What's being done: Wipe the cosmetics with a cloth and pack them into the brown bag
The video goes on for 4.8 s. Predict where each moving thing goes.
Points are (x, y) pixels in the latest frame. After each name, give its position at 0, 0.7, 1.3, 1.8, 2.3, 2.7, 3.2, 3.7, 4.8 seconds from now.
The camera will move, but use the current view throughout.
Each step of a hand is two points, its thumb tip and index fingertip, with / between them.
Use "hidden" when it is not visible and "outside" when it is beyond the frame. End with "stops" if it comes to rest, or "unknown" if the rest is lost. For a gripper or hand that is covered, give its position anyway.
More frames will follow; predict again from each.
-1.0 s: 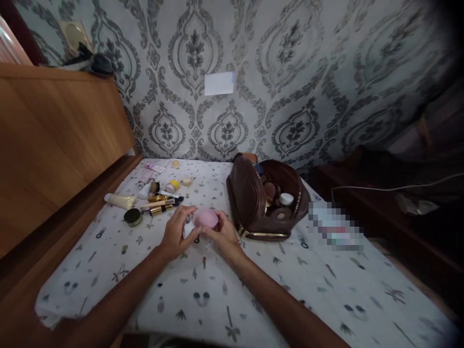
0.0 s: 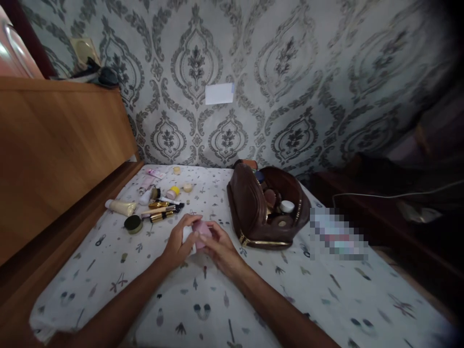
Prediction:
pink cosmetic jar: (202, 233) (193, 247) (201, 231) (203, 229) (205, 230) (200, 233) (223, 220) (294, 174) (259, 186)
white cloth: (188, 239) (181, 244) (192, 250) (190, 249) (188, 251) (185, 246) (188, 243) (191, 245) (196, 245)
left hand: (197, 229)/(202, 219) (198, 221)/(198, 229) (202, 226)/(198, 219) (196, 220)/(204, 225) (197, 221)/(206, 223) (193, 216)/(197, 229) (196, 217)/(199, 230) (201, 221)/(201, 231) (207, 224)/(205, 235)
right hand: (201, 236)/(202, 226) (192, 268)/(194, 234) (199, 244)/(204, 221) (199, 240)/(204, 218) (200, 238)/(204, 219) (197, 242)/(202, 219) (225, 229)/(229, 200) (293, 178)/(300, 163) (262, 184)/(262, 179)

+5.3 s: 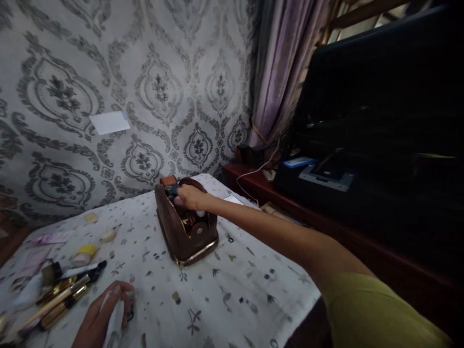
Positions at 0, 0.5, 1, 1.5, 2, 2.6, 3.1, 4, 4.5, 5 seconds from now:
white cloth: (115, 321) (112, 327) (103, 326) (101, 329) (101, 331) (104, 330) (99, 326) (107, 315) (112, 309) (99, 331)
small jar with yellow lid: (84, 255) (84, 255) (84, 255) (84, 255) (84, 255) (84, 255) (84, 255) (89, 248) (117, 286) (115, 299)
left hand: (123, 281)/(132, 291) (126, 284)/(129, 300) (116, 284)/(120, 292) (114, 284)/(119, 294) (116, 286)/(119, 296) (116, 285)/(119, 296) (110, 283)/(116, 290) (91, 247)/(83, 239) (120, 288)/(120, 284) (107, 280)/(103, 302)
right hand: (178, 201)/(180, 197) (123, 290)/(137, 284) (99, 318)/(126, 318) (97, 319)/(122, 322) (100, 319)/(124, 322) (99, 316)/(123, 321) (96, 313)/(125, 315) (99, 303)/(120, 318) (123, 271)/(115, 282) (98, 327)/(110, 295)

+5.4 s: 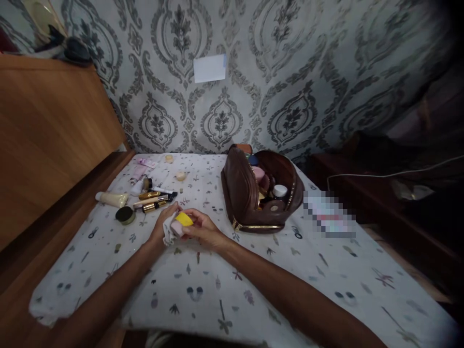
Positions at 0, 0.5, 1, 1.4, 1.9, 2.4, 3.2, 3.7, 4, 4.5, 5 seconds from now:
white cloth: (169, 232) (180, 233) (218, 237) (231, 218) (245, 199) (246, 208) (248, 224) (246, 222) (248, 220) (253, 219) (253, 219)
small jar with yellow lid: (181, 222) (191, 215) (238, 229) (306, 231) (270, 234) (251, 244) (253, 254) (252, 254) (255, 254) (306, 222) (267, 165)
left hand: (180, 202)/(179, 213) (188, 208)/(191, 210) (231, 211)/(231, 212) (255, 202)/(270, 190) (248, 205)/(259, 192) (246, 207)/(258, 192) (249, 205)/(259, 195) (249, 203)/(258, 196) (251, 203)/(260, 195) stops
right hand: (183, 230)/(180, 216) (184, 225)/(189, 209) (230, 241)/(230, 216) (293, 249)/(297, 219) (272, 244)/(268, 225) (255, 251)/(249, 233) (254, 264)/(246, 245) (255, 264)/(248, 246) (257, 264)/(249, 245) (309, 238)/(315, 213) (267, 173)/(259, 161)

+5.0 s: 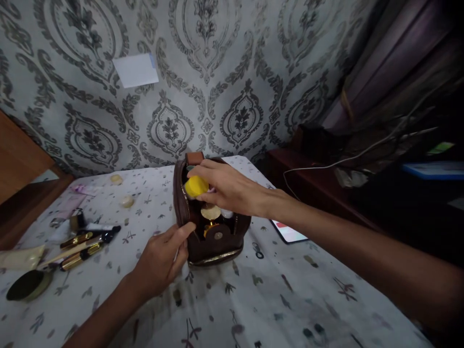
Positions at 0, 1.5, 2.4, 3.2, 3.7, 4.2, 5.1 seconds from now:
white cloth: (182, 269) (183, 270) (180, 275) (180, 276) (180, 277) (145, 279) hidden
small jar with yellow lid: (196, 187) (196, 208) (196, 208) (196, 208) (196, 208) hidden hidden
left hand: (184, 239)/(197, 227) (185, 241)/(198, 227) (185, 241)/(201, 224) (185, 242)/(198, 226) (186, 243)/(201, 223) (152, 257)/(161, 248) (70, 222)/(78, 212)
right hand: (200, 195)/(189, 182) (198, 191)/(192, 193) unknown

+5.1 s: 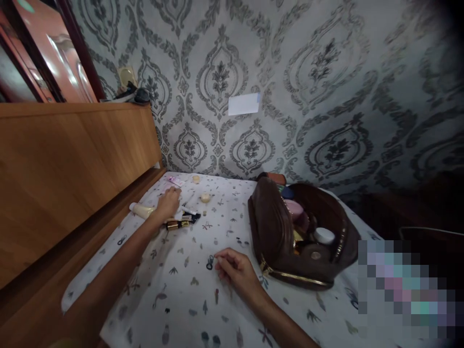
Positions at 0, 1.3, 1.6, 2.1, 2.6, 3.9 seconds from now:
white cloth: hidden (222, 283) (212, 272) (231, 279) (222, 267) hidden
left hand: (178, 199)/(181, 194) (231, 249)/(230, 253) (231, 247)/(227, 242) (237, 266)/(240, 245) (228, 261)/(230, 253) unknown
right hand: (215, 257)/(215, 260) (235, 257)/(221, 259) (233, 272)/(223, 253) (242, 248)/(231, 253) (240, 258)/(228, 262) (224, 272)/(229, 251)

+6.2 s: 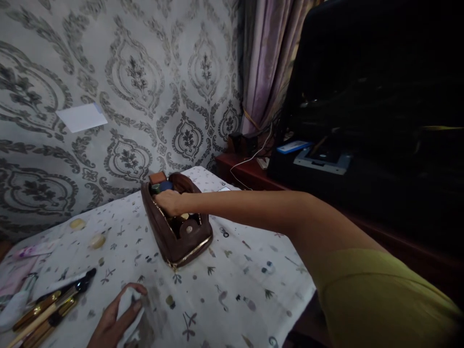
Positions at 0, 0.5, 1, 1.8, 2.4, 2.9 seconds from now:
pink cosmetic jar: hidden hidden hidden (165, 196) (163, 197) (151, 205)
right hand: (165, 210)/(160, 209) (166, 199)/(160, 202) unknown

